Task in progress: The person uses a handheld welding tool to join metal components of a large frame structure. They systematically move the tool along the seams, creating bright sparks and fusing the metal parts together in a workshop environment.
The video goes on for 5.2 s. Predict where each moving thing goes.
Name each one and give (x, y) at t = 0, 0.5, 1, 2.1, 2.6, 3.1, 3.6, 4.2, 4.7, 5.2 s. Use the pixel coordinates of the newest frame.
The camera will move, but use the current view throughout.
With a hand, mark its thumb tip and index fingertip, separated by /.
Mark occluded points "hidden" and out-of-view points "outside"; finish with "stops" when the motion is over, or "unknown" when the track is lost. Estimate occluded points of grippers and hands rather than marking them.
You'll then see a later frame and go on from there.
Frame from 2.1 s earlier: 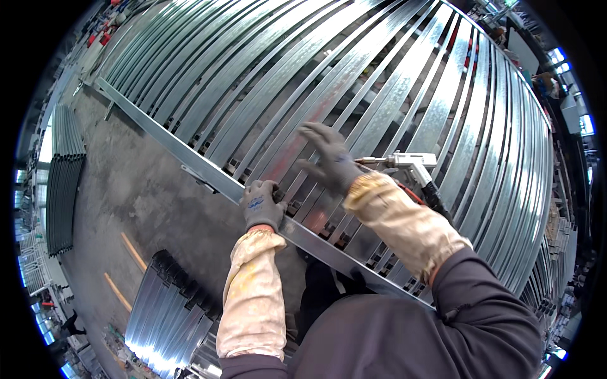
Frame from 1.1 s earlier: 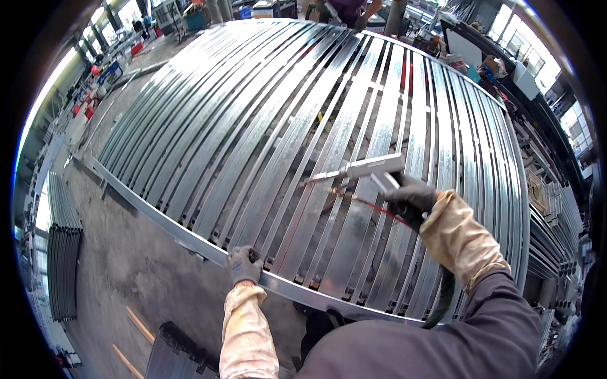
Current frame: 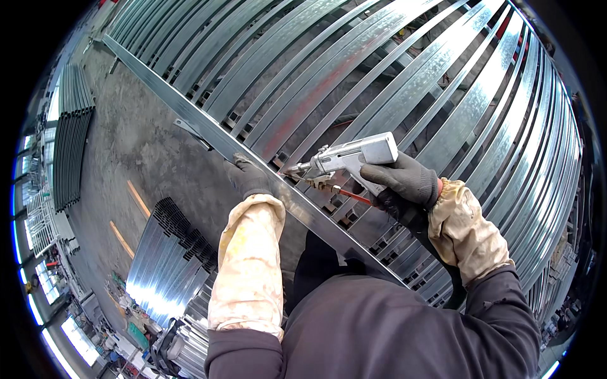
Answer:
silver handheld welding gun: (356, 156) (352, 153) (350, 154) (356, 159) (358, 161) (362, 137) (318, 117) (324, 109) (318, 117) (304, 122)
left hand: (235, 153)/(229, 158) (236, 153)/(229, 157) (234, 154)/(228, 158) (236, 152)/(233, 155) (234, 154)/(227, 157) (236, 152)/(225, 155) (237, 153)/(233, 158) (251, 150)/(229, 158) (278, 160)/(225, 164) (278, 162)/(225, 165)
right hand: (363, 169)/(354, 163) (359, 167)/(350, 160) (357, 168)/(347, 162) (363, 174)/(352, 169) (366, 176)/(355, 170) (371, 154)/(364, 152) (325, 129)/(320, 129) (333, 121)/(329, 124) (329, 130)/(324, 130) (313, 135)/(308, 133)

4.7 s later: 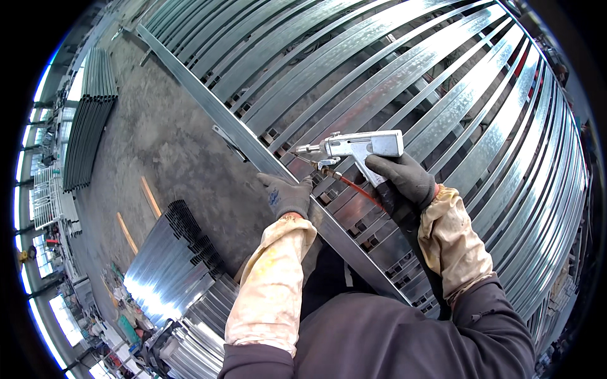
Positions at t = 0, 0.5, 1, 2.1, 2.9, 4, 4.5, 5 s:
silver handheld welding gun: (361, 147) (346, 150) (345, 153) (344, 155) (347, 157) (353, 161) (354, 163) (356, 165)
left hand: (310, 180)/(257, 177) (309, 182)/(257, 178) (309, 183)/(257, 178) (307, 183)/(255, 177) (309, 182)/(257, 177) (308, 178)/(257, 175) (306, 180)/(256, 174) (262, 173)/(261, 167)
right hand: (368, 160)/(361, 159) (351, 162)/(344, 159) (349, 167)/(341, 158) (347, 170)/(340, 161) (351, 173)/(342, 162) (356, 177)/(347, 167) (358, 178)/(350, 170) (359, 181)/(351, 173)

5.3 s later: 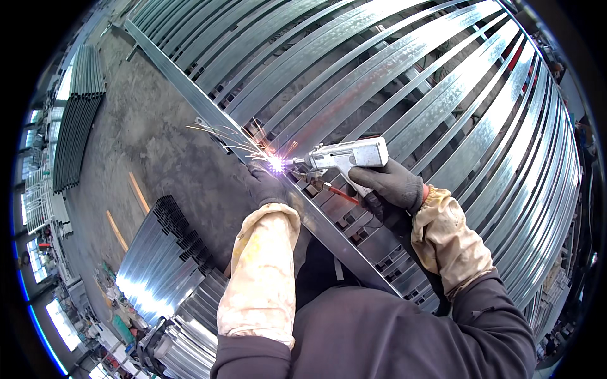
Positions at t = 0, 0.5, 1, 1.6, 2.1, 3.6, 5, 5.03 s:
silver handheld welding gun: (347, 157) (351, 159) (352, 162) (355, 165) (357, 168) (330, 146) (336, 149) (336, 149)
right hand: (351, 174)/(343, 167) (354, 175)/(346, 169) (355, 180)/(347, 172) (359, 183)/(350, 177) (362, 185)/(353, 176) (333, 163)/(326, 154) (338, 166)/(331, 156) (338, 166)/(331, 157)

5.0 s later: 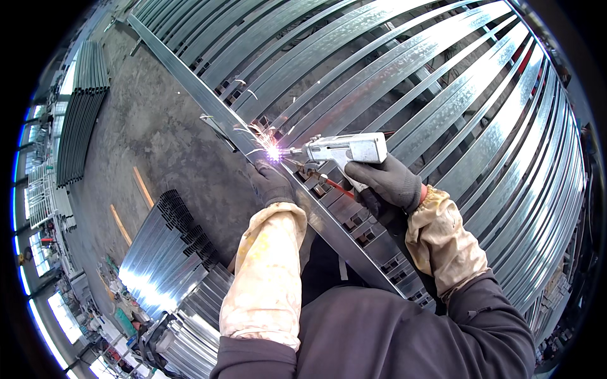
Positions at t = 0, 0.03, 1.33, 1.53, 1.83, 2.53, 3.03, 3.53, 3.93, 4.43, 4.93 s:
right hand: (347, 168)/(340, 157) (347, 169)/(340, 158) (352, 174)/(342, 163) (352, 174)/(343, 164) (351, 176)/(343, 165) (361, 167)/(351, 162) (347, 163)/(338, 155) stops

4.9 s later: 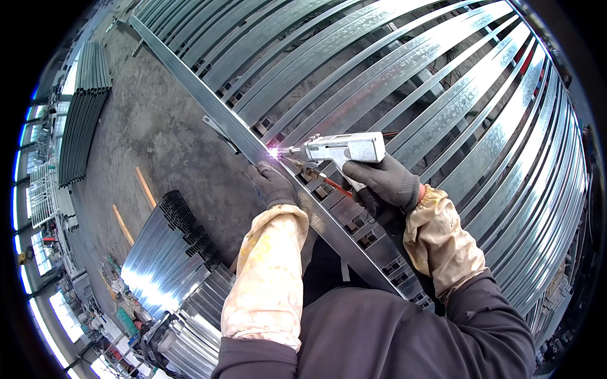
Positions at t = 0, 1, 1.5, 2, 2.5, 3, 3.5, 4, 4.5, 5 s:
silver handheld welding gun: (342, 150) (344, 150) (407, 121) (452, 185) (518, 344) hidden hidden (341, 126) (326, 116) (322, 119)
left hand: (258, 162)/(253, 163) (259, 162)/(254, 162) (261, 162)/(252, 160) (267, 160)/(260, 150) (297, 126)/(293, 81) (292, 127)/(287, 80) (251, 133)/(236, 113) (248, 150)/(248, 156) (248, 157)/(241, 163) (247, 158)/(242, 164)
right hand: (346, 168)/(336, 160) (347, 168)/(339, 159) (414, 139)/(404, 138) (431, 214)/(445, 183) outside/(490, 316) unknown

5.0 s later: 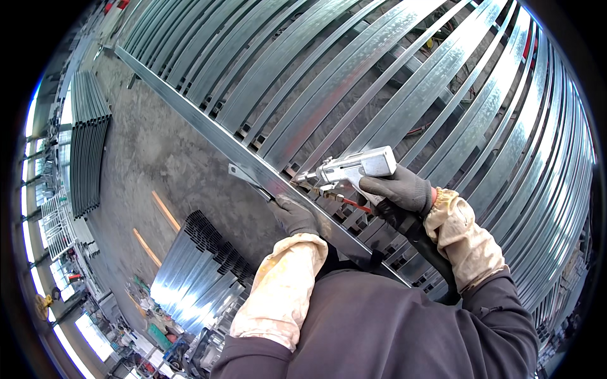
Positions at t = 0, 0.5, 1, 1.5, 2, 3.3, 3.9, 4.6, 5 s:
silver handheld welding gun: (356, 169) (353, 170) (354, 171) (356, 172) (358, 175) (361, 179) (357, 190) (351, 197) (359, 131)
left hand: (278, 196)/(272, 199) (280, 194)/(275, 198) (280, 194)/(272, 198) (279, 194)/(273, 198) (279, 194)/(274, 197) (282, 193)/(277, 195) (289, 197)/(275, 194) (289, 197)/(279, 193) (269, 198)/(263, 187)
right hand: (361, 184)/(350, 173) (360, 187)/(349, 174) (360, 188)/(348, 176) (361, 189)/(350, 176) (363, 194)/(354, 185) (366, 201)/(358, 188) (357, 213)/(356, 201) (351, 222)/(348, 201) (359, 151)/(358, 147)

